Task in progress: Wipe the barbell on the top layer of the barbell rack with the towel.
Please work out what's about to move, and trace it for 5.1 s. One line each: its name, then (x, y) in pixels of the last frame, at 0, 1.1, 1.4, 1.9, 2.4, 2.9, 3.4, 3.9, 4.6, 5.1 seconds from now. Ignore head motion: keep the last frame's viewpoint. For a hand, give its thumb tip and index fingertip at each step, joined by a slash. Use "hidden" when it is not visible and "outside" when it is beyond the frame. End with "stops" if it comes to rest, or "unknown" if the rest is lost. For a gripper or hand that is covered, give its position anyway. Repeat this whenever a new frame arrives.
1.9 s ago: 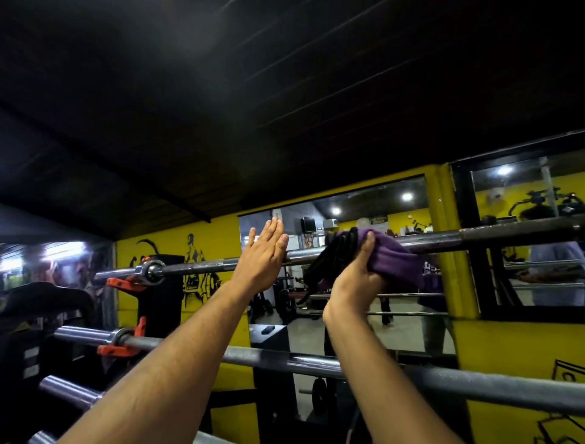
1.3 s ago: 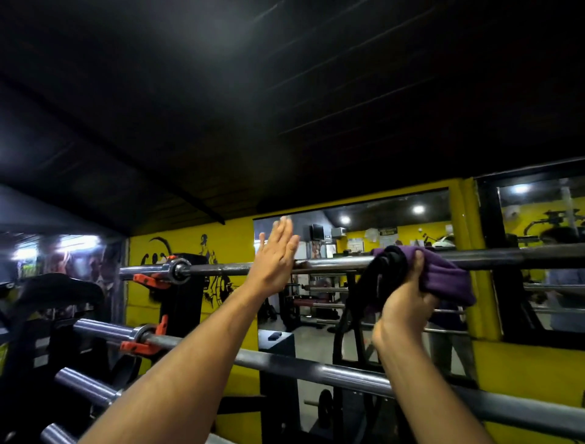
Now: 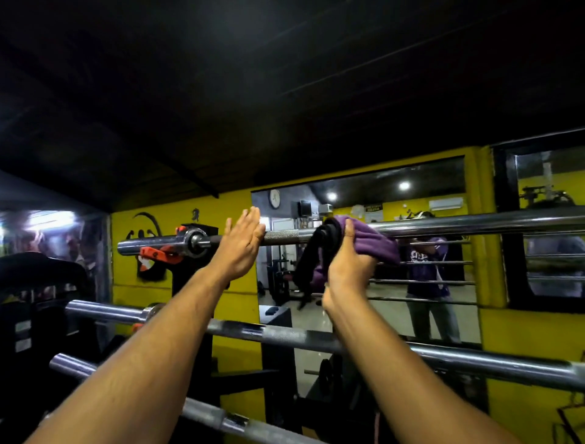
purple and black towel: (356, 244) (263, 242) (265, 223) (201, 243) (232, 228) (257, 232) (311, 273) (271, 244) (241, 246) (197, 244)
left hand: (260, 226)/(255, 208) (202, 233)/(190, 213) (199, 231)/(194, 213) (186, 227)/(196, 220) (188, 230)/(200, 229) (188, 231)/(198, 235) (187, 232)/(198, 233) (178, 238)/(189, 223) (176, 238)/(189, 223) (174, 234)/(187, 224)
right hand: (350, 222)/(341, 235) (263, 250)/(259, 212) (257, 235)/(271, 232) (212, 257)/(202, 233) (225, 235)/(233, 237) (258, 244)/(252, 215) (299, 268)/(321, 270) (263, 229)/(252, 238) (236, 231)/(226, 244) (173, 247)/(181, 243)

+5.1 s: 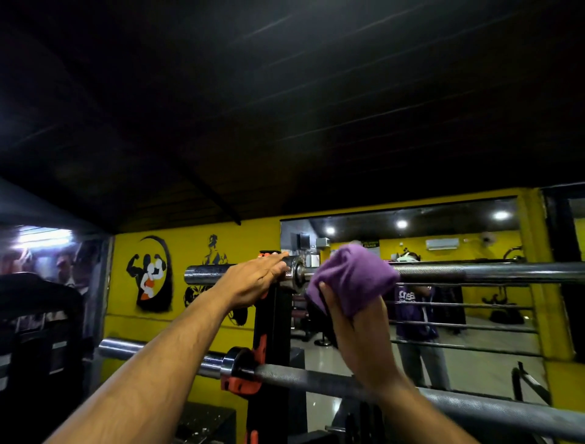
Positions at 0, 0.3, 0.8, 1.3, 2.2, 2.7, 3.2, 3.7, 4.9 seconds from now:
purple and black towel: (351, 276) (292, 259) (295, 273) (302, 254) (282, 242) (281, 244) (266, 261) (285, 305) (283, 315)
left hand: (279, 262)/(282, 251) (265, 262)/(271, 253) (266, 262)/(271, 252) (264, 261)/(272, 253) (234, 262)/(242, 253) (233, 263)/(241, 252) (233, 264)/(242, 251) (233, 265)/(241, 250) (236, 265)/(236, 248)
right hand: (320, 279)/(324, 274) (297, 277)/(295, 251) (307, 290)/(298, 254) (302, 271)/(308, 251) (276, 252)/(284, 249) (272, 255)/(293, 252) (265, 270)/(273, 250) (267, 308)/(287, 293) (287, 285)/(279, 288)

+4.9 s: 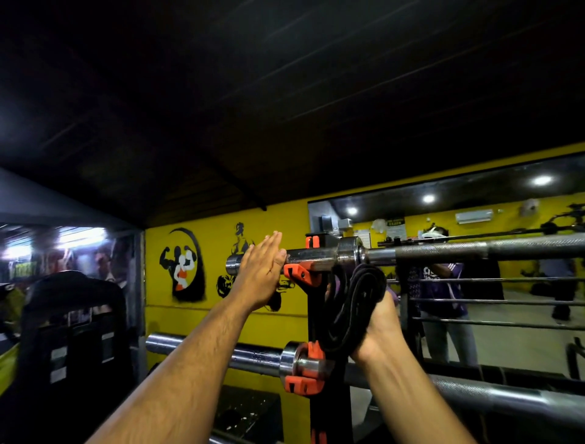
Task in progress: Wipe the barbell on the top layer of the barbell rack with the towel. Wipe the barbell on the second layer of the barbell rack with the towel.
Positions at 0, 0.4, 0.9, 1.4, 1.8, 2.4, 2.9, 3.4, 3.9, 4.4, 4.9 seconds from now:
purple and black towel: (352, 307) (335, 208) (301, 247) (226, 255) (295, 247) (222, 257) (288, 252) (198, 290) outside hidden hidden
left hand: (283, 252)/(279, 232) (263, 257)/(250, 233) (229, 325)/(209, 310) (227, 325)/(209, 314) (228, 329)/(212, 315) (226, 329)/(212, 315) (227, 330)/(214, 316) (223, 328)/(213, 311) outside unknown
right hand: (351, 271)/(343, 275) (304, 218)/(327, 198) (301, 254)/(291, 242) (227, 261)/(223, 256) (302, 251)/(281, 248) (225, 260)/(215, 259) (295, 251)/(275, 255) (198, 291)/(182, 284) outside unknown

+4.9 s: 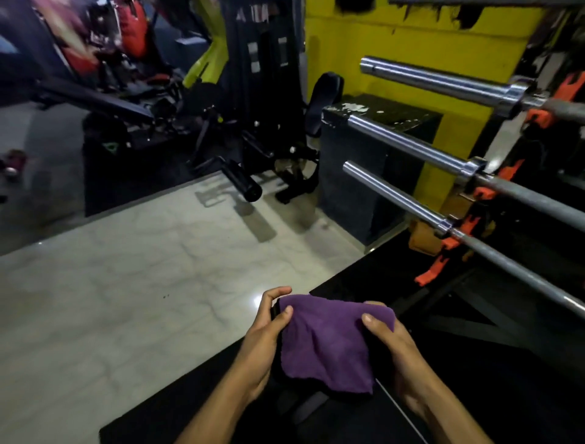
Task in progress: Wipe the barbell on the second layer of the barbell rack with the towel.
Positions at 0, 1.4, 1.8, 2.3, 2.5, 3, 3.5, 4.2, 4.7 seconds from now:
purple and black towel: (331, 342) (348, 99) (487, 17) outside outside outside outside outside outside
left hand: (286, 307)/(288, 293) (314, 49)/(328, 31) outside outside outside outside outside outside outside
right hand: (345, 323)/(345, 310) (388, 73)/(361, 65) outside outside outside outside outside outside outside

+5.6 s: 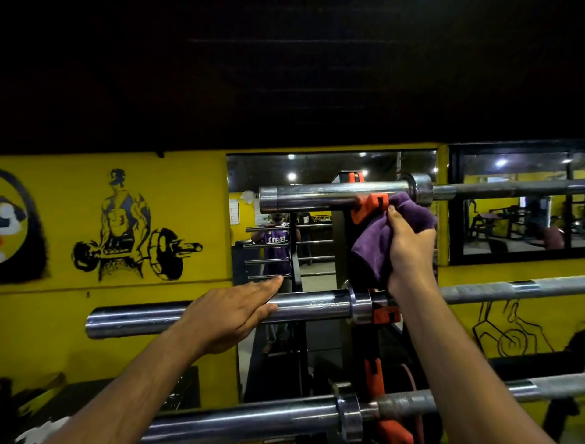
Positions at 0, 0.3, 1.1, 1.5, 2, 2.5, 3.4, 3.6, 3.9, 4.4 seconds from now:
purple and black towel: (382, 238) (396, 247) outside hidden hidden hidden hidden hidden hidden outside
left hand: (272, 304)/(285, 268) (274, 304)/(285, 270) outside unknown
right hand: (387, 212)/(394, 207) (395, 225)/(401, 216) outside unknown

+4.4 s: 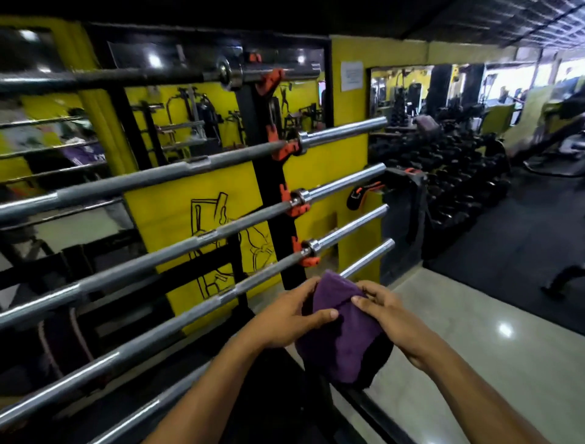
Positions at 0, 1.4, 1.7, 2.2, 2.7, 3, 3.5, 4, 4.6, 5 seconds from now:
purple and black towel: (343, 331) (382, 141) (376, 123) (371, 128) (369, 128) (369, 131) (367, 130) (355, 135) (355, 134) (348, 137)
left hand: (335, 297)/(334, 272) (324, 140)/(339, 124) (324, 139)/(341, 122) (323, 140)/(340, 123) (325, 139)/(341, 124) (323, 140)/(341, 125) (327, 139)/(341, 124) (306, 132)/(312, 122) (304, 131)/(309, 120) (302, 131)/(307, 121)
right hand: (351, 289)/(343, 287) (392, 116)/(397, 116) (379, 110)/(382, 109) (362, 113)/(364, 116) (367, 117)/(367, 116) (352, 117)/(354, 121) (346, 118)/(351, 121) (338, 115)/(340, 118) (328, 119)/(332, 123) (330, 118)/(333, 122)

